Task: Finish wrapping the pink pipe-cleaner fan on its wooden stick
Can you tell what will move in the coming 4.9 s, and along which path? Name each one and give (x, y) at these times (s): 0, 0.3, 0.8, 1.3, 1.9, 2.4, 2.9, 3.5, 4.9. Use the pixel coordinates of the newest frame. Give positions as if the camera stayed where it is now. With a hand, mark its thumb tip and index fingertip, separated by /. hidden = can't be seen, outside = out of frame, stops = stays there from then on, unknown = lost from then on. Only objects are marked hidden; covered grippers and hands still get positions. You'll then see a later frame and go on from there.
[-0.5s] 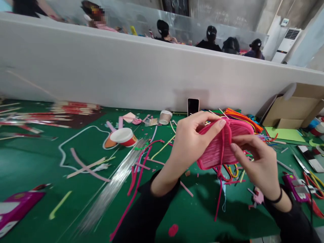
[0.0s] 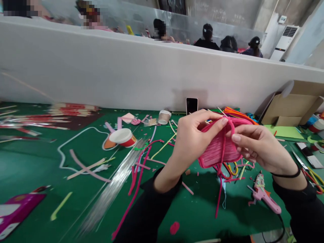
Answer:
left hand: (226, 120)/(227, 122) (229, 118)/(228, 122) (228, 117)/(228, 121) (227, 120)/(227, 124) (227, 122)/(228, 127) (227, 123)/(229, 129) (224, 121)/(226, 125) (226, 124)/(228, 127) (228, 129)/(231, 131)
right hand: (233, 134)/(232, 140) (235, 125)/(236, 124) (232, 129)/(234, 126) (230, 130)/(229, 130) (226, 131)/(228, 139) (227, 132)/(228, 138) (231, 133)/(232, 138) (235, 129)/(236, 135) (232, 135)/(233, 141)

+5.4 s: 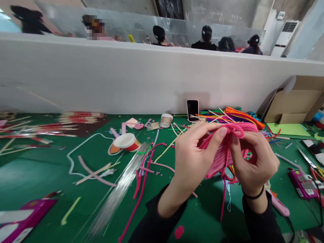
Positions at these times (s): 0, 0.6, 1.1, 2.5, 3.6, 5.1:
right hand: (232, 137)/(234, 135) (236, 135)/(238, 134) (234, 135)/(236, 133) (229, 134)/(232, 132) (235, 132)/(235, 136) (232, 138)/(233, 144)

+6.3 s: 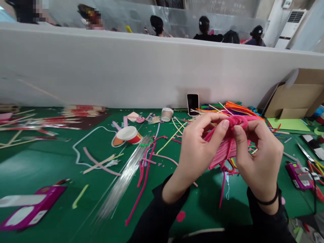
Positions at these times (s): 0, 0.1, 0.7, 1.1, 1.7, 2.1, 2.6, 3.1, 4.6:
pink pipe-cleaner fan: (228, 143) (228, 143) (227, 141) (226, 141) (245, 143) (234, 148) (221, 152) (219, 150) (224, 163)
left hand: (228, 120)/(231, 123) (230, 121)/(232, 123) (225, 118)/(228, 119) (227, 117)/(229, 119) (233, 134)/(235, 116) (240, 133)/(232, 105) (230, 132)/(229, 127) (229, 131)/(229, 124) (234, 153)/(226, 153)
right hand: (235, 127)/(236, 133) (237, 127)/(238, 133) (233, 129)/(239, 113) (235, 131)/(229, 129) (243, 142)/(252, 114) (251, 131)/(248, 118) (233, 131)/(229, 127) (230, 132)/(226, 133) (219, 130)/(225, 131)

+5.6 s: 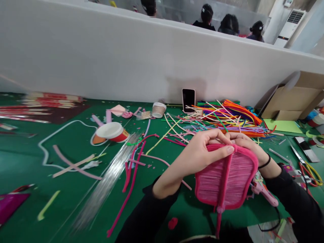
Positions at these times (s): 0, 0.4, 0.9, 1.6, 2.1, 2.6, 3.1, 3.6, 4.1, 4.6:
pink pipe-cleaner fan: (225, 177) (221, 171) (225, 172) (224, 167) (224, 171) (200, 183) (201, 176) (204, 176) (209, 174) (211, 172)
left hand: (235, 149)/(230, 149) (229, 140)/(223, 145) (228, 137)/(226, 148) (232, 145)/(226, 137) (219, 134)/(215, 127) (193, 159)/(205, 138) (199, 146)/(205, 137) (208, 142)/(212, 138) (213, 141)/(216, 139) (214, 139)/(218, 139)
right hand: (226, 145)/(226, 146) (229, 136)/(224, 136) (226, 146)/(225, 141) (229, 139)/(232, 135) (240, 156)/(223, 135) (212, 162)/(207, 148) (214, 150)/(208, 147) (211, 144)/(212, 141) (214, 144)/(213, 140) (216, 140)/(216, 139)

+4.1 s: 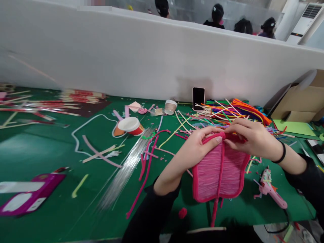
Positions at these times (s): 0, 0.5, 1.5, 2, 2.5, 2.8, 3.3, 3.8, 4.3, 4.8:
pink pipe-cleaner fan: (221, 168) (222, 166) (220, 165) (223, 168) (224, 170) (222, 169) (222, 170) (221, 167) (212, 165) (211, 180)
left hand: (225, 136)/(227, 135) (225, 135)/(229, 135) (224, 135)/(227, 136) (226, 137)/(228, 139) (226, 139)/(227, 141) (226, 138)/(225, 140) (226, 137)/(222, 141) (224, 133)/(219, 143) (219, 131)/(216, 134) (203, 130)/(211, 135)
right hand: (225, 140)/(225, 136) (227, 136)/(227, 136) (228, 137)/(229, 141) (226, 139)/(229, 139) (226, 144)/(232, 145) (228, 141)/(232, 144) (225, 140)/(231, 143) (222, 140)/(227, 143) (235, 126)/(222, 137) (210, 156)/(210, 150)

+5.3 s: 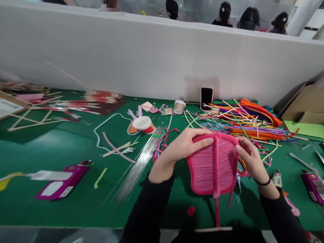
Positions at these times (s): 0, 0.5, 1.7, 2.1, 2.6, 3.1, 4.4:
pink pipe-cleaner fan: (214, 165) (217, 160) (219, 165) (218, 166) (236, 170) (219, 176) (211, 173)
small pink pipe-cleaner coil: (191, 211) (191, 211) (191, 211) (192, 207) (180, 184) (170, 164) (170, 164)
left hand: (215, 139)/(216, 140) (221, 135)/(220, 139) (192, 176)/(193, 175) (194, 206)/(193, 203) (186, 159)/(190, 161) (201, 152)/(203, 147) (212, 147)/(212, 147)
right hand: (233, 146)/(231, 144) (217, 133)/(220, 135) (231, 153)/(231, 148) (229, 155)/(231, 146) (252, 167)/(256, 154) (237, 171)/(239, 161) (221, 149)/(214, 147)

